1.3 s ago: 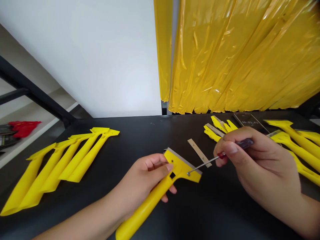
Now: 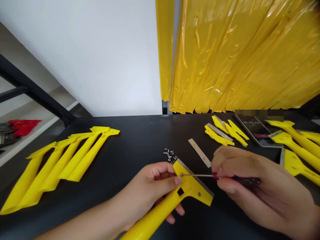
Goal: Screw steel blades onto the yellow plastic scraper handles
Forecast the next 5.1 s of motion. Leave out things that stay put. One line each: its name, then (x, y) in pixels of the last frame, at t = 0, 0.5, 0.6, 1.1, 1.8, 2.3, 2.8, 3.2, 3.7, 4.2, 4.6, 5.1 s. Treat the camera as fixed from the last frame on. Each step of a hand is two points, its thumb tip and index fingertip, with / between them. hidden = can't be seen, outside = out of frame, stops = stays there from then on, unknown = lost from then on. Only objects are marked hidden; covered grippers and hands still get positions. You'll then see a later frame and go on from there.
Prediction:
yellow scraper with steel blade: (165, 207) (160, 206) (160, 206) (160, 206) (148, 196) (144, 200) (144, 193) (145, 193) (145, 193) (148, 191) stops
screwdriver with dark red handle: (218, 176) (218, 184) (218, 182) (214, 181) (201, 164) (198, 166) (195, 159) (195, 158) (193, 158) (193, 152) (194, 158) (192, 157)
small steel screw: (182, 175) (179, 173) (179, 173) (179, 174) (165, 154) (164, 153) (161, 149) stops
left hand: (186, 177)/(186, 181) (184, 175)/(176, 178) (184, 175)/(177, 178) (183, 176)/(177, 180) (170, 158)/(162, 163) (167, 156)/(159, 165) (164, 155)/(157, 162) (163, 153)/(157, 159) stops
right hand: (217, 182)/(222, 186) (220, 193)/(221, 202) (220, 190)/(223, 201) (217, 193)/(219, 198) (205, 170)/(205, 169) (202, 171)/(204, 171) (200, 167)/(201, 164) (197, 164)/(195, 156) (196, 165)/(194, 163) (201, 156)/(197, 145) (196, 163)/(194, 156) (198, 163)/(192, 159)

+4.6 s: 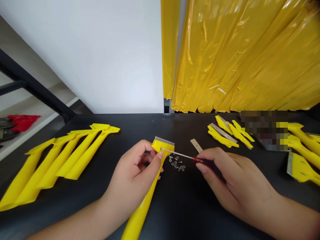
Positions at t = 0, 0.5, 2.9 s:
yellow plastic scraper handle: (89, 153) (89, 153) (113, 137)
left hand: (164, 154)/(158, 160) (163, 153)/(157, 160) (130, 140)/(129, 130)
right hand: (199, 166)/(197, 158) (201, 165)/(195, 161) (266, 123)/(251, 119)

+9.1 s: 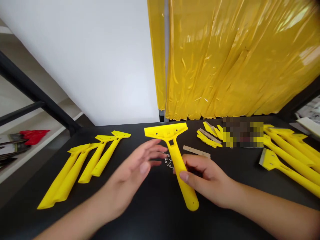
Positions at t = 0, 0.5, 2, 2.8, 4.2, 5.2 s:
screwdriver with dark red handle: hidden (198, 147) (190, 164) hidden (194, 164) (202, 144)
yellow plastic scraper handle: (178, 161) (156, 167) (163, 190) (158, 186) (167, 179) (152, 174)
steel blade: (197, 151) (192, 149) (179, 164) (177, 162) hidden (162, 138)
yellow plastic clamp plate: (206, 141) (206, 141) (206, 141) (202, 137) (175, 167) (162, 142)
right hand: (177, 177)/(184, 183) (197, 151)/(197, 149) (174, 173)/(186, 175) (201, 140)/(209, 143) (178, 173)/(190, 176) (186, 142)/(182, 150)

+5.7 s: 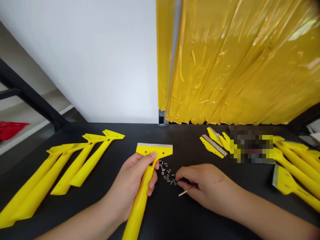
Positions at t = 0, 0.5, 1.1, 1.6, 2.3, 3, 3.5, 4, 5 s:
screwdriver with dark red handle: (188, 190) (205, 158) (202, 162) (204, 163) (191, 154) (197, 152) (194, 157) (198, 159) (198, 168)
yellow plastic scraper handle: (143, 190) (151, 201) (149, 202) (148, 204) (140, 194) (138, 187) (138, 188) (138, 188) (139, 191)
steel blade: (155, 145) (167, 158) (166, 156) (163, 155) (153, 146) (148, 142) (149, 142) (149, 143) (152, 144)
yellow plastic clamp plate: (154, 151) (166, 167) (164, 165) (161, 164) (151, 152) (147, 148) (147, 149) (148, 149) (151, 150)
small steel screw: hidden hidden hidden hidden (171, 174) (171, 174) (171, 174) (174, 171) (177, 171)
left hand: (155, 151)/(156, 167) (167, 164)/(165, 185) (168, 164)/(165, 187) (167, 164)/(161, 188) (157, 151)/(155, 171) (153, 147)/(151, 165) (154, 148)/(153, 166) (154, 148)/(153, 165) (157, 150)/(154, 168)
right hand: (182, 186)/(178, 188) (185, 166)/(187, 169) (186, 170)/(193, 177) (188, 167)/(189, 173) (188, 157)/(186, 159) (197, 141)/(198, 150) (192, 145)/(195, 155) (197, 148)/(201, 158) (195, 164)/(199, 171)

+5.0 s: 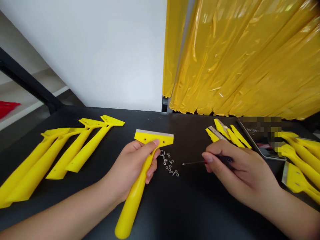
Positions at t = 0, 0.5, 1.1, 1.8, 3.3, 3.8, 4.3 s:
screwdriver with dark red handle: (207, 161) (223, 179) (218, 179) (214, 183) (209, 170) (208, 166) (204, 169)
yellow plastic scraper handle: (139, 182) (143, 199) (146, 201) (147, 204) (146, 203) (145, 202) (144, 201)
steel blade: (155, 133) (167, 148) (170, 151) (171, 152) (168, 150) (165, 148) (164, 145)
yellow plastic clamp plate: (154, 139) (165, 155) (168, 158) (169, 159) (166, 157) (163, 154) (162, 152)
small steel screw: (183, 164) (178, 163) (178, 164) (178, 166) (176, 162) (174, 160) (173, 158)
left hand: (160, 139)/(157, 159) (171, 155)/(162, 177) (175, 160)/(165, 181) (177, 161)/(165, 183) (173, 158)/(162, 179) (170, 156)/(162, 179) (171, 155)/(161, 177)
right hand: (204, 157)/(207, 164) (228, 189)/(220, 177) (227, 189)/(226, 195) (221, 194)/(221, 201) (212, 177)/(220, 179) (209, 174)/(217, 177) (212, 175)/(209, 172)

